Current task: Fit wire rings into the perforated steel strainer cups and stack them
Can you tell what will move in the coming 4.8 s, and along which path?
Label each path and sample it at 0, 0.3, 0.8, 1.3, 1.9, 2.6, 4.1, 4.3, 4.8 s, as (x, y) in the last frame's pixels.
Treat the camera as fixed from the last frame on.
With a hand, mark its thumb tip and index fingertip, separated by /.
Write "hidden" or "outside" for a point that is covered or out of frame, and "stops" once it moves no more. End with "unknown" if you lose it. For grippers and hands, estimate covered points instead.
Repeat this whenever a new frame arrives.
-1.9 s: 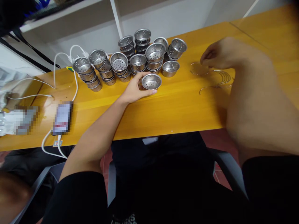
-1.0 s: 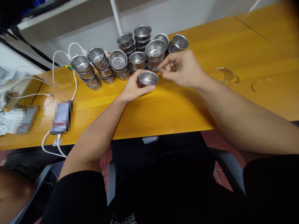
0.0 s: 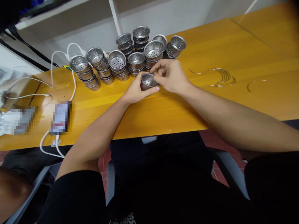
curved thin wire ring: (150, 76) (149, 79) (151, 76) (152, 72) (150, 74) (149, 79) (145, 79) stops
left hand: (156, 93)/(150, 76) (153, 89)/(149, 77) (155, 95)/(150, 74) (154, 92)/(148, 72) (156, 93)/(149, 71) (152, 89)/(148, 74) (151, 88)/(146, 68) stops
right hand: (143, 76)/(151, 75) (152, 84)/(153, 81) (150, 70)/(152, 71) (152, 73)/(157, 72) (144, 76)/(153, 74) (152, 86)/(154, 80) (149, 91)/(145, 85) (148, 92)/(143, 86) (149, 90)/(148, 83)

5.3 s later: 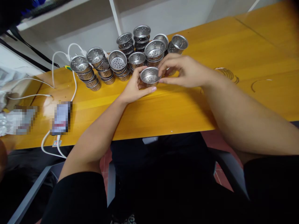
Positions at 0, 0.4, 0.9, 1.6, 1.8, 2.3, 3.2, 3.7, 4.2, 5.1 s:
perforated steel strainer cup: (150, 77) (176, 59) (172, 61) (167, 58) stops
perforated steel strainer cup: (142, 31) (142, 31) (142, 31) (142, 31) (142, 31) (143, 29) (228, 10) (238, 10) (222, 24) (179, 62)
stack of steel strainer cups: (141, 42) (141, 42) (141, 42) (141, 42) (141, 42) (144, 43) (215, 34) (222, 37) (222, 36) (223, 34)
left hand: (152, 90)/(148, 67) (151, 88)/(148, 72) (151, 89)/(150, 75) (151, 90)/(149, 77) (152, 91)/(149, 79) (152, 90)/(149, 81) (151, 91)/(149, 82) (151, 91)/(149, 83) (154, 94)/(151, 77) (154, 96)/(150, 79)
right hand: (158, 86)/(162, 78) (184, 68)/(186, 62) (178, 69)/(180, 65) (179, 44)/(181, 34) (164, 32)/(162, 8) (140, 46)/(144, 26) outside/(206, 14) (212, 34)/(242, 16) unknown

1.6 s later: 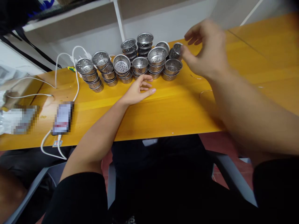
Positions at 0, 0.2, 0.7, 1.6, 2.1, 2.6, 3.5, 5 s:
perforated steel strainer cup: hidden hidden hidden hidden hidden hidden (151, 87) (145, 83)
perforated steel strainer cup: (145, 39) (145, 39) (146, 35) (225, 24) (233, 23) (219, 35) (182, 68) hidden
stack of steel strainer cups: (144, 49) (144, 49) (146, 49) (213, 44) (218, 46) (219, 46) stops
left hand: (153, 93)/(150, 80) (154, 94)/(151, 82) (153, 93)/(151, 84) (153, 93)/(151, 85) (153, 93)/(150, 86) (156, 97)/(153, 80) (156, 98)/(151, 82) (153, 91)/(145, 76)
right hand: (180, 51)/(182, 42) (165, 39)/(165, 17) (142, 51)/(147, 32) (200, 4)/(204, 25) (209, 43)/(236, 29) unknown

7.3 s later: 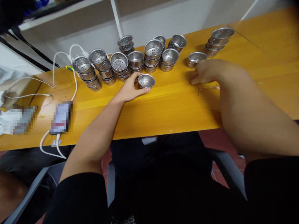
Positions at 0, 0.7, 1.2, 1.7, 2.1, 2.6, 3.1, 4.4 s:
curved thin wire ring: (196, 77) (193, 77) (191, 78) (179, 72) (157, 73) (155, 76) (154, 76) (153, 81)
left hand: (151, 91)/(145, 77) (150, 92)/(145, 78) (150, 91)/(145, 78) (152, 91)/(144, 75) (157, 89)/(148, 72) (160, 92)/(150, 74) (162, 92)/(150, 75) (155, 91)/(152, 75)

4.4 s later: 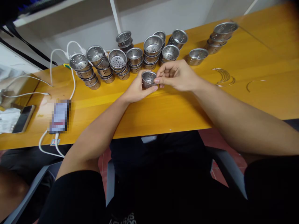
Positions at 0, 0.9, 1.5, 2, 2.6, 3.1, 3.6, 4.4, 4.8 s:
perforated steel strainer cup: (149, 80) (147, 78) (153, 73) (183, 43) (172, 48) stops
perforated steel strainer cup: (197, 57) (197, 57) (197, 57) (197, 57) (197, 57) (197, 57) (178, 65) (147, 79) (148, 79)
left hand: (155, 89)/(151, 73) (151, 89)/(147, 68) (155, 88)/(149, 67) (150, 88)/(149, 72) stops
right hand: (153, 86)/(157, 78) (152, 84)/(154, 79) (155, 88)/(160, 76) (176, 52)/(186, 51) (168, 61)/(178, 43) (202, 53)/(200, 49) unknown

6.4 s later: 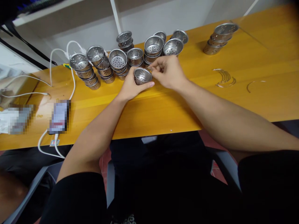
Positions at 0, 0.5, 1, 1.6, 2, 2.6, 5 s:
perforated steel strainer cup: (143, 77) (143, 77) (141, 77) (142, 77) (142, 77) (141, 75) (187, 62)
curved thin wire ring: (148, 69) (148, 71) (146, 74) (145, 77) (145, 78) (144, 74) hidden
right hand: (142, 72)/(149, 73) (141, 72)/(148, 74) (142, 73)/(146, 73) (145, 83)/(151, 76) (142, 85)/(150, 76) (147, 79)/(146, 76) unknown

